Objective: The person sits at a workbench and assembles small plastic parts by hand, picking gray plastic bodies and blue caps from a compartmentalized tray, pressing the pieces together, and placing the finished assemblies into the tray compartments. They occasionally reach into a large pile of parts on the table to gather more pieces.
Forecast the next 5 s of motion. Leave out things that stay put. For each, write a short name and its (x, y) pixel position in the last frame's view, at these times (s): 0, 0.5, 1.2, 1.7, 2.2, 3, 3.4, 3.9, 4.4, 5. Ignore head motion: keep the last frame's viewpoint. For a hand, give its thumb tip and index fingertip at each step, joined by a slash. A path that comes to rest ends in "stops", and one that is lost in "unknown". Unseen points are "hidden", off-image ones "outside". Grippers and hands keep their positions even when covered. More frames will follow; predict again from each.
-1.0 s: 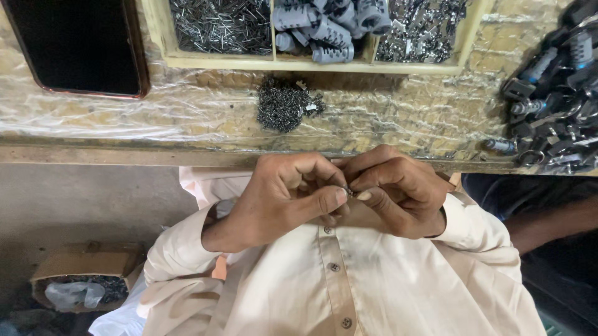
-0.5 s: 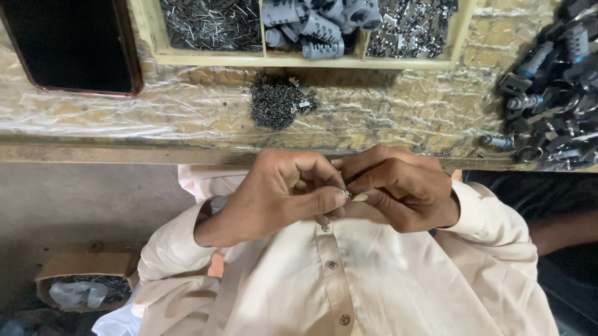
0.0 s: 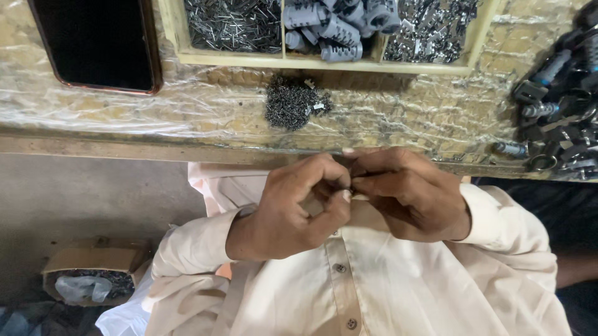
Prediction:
small metal lock piece: (351, 190) (340, 192) (334, 165) (333, 169) (331, 170) (345, 177) (333, 175) (334, 166) (336, 163) (336, 161)
left hand: (343, 193)/(342, 185) (331, 194)/(334, 188) (323, 175)/(325, 167) (325, 175)/(325, 165) (327, 170)/(328, 164) (337, 182)/(339, 172) (327, 174)/(329, 169) (328, 168)/(331, 158) (328, 165)/(328, 156) (329, 162)/(329, 152)
right hand: (359, 192)/(365, 182) (363, 197)/(358, 194) (327, 60)/(308, 38) (310, 54)/(301, 34) (381, 173)/(386, 161) (360, 175)/(364, 163) (320, 151)/(311, 125) outside (285, 1)/outside outside

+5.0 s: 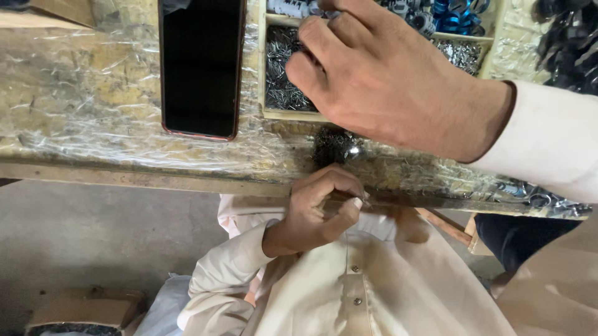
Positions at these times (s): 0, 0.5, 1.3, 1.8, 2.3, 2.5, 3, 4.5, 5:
small metal lock piece: (363, 201) (351, 199) (370, 226) hidden hidden hidden hidden hidden hidden
gray plastic cylinder body: (324, 12) (351, 133) (373, 231) (373, 245) (369, 242) (373, 227) hidden hidden hidden
shiny blue cap: hidden hidden hidden hidden hidden hidden hidden (363, 227) (366, 249)
left hand: (356, 202)/(356, 194) (343, 202)/(345, 198) (365, 231)/(363, 228) (361, 247)/(351, 241) (357, 241)/(348, 235) (370, 229)/(366, 215) (360, 238)/(365, 234) (360, 234)/(357, 204) (369, 249)/(372, 235)
right hand: (327, 73)/(316, 55) (337, 111)/(323, 89) (375, 238)/(366, 220) (376, 261)/(367, 224) (383, 252)/(372, 227) (388, 231)/(388, 220) (505, 83)/(500, 73) (366, 239)/(375, 226) (451, 224)/(458, 201)

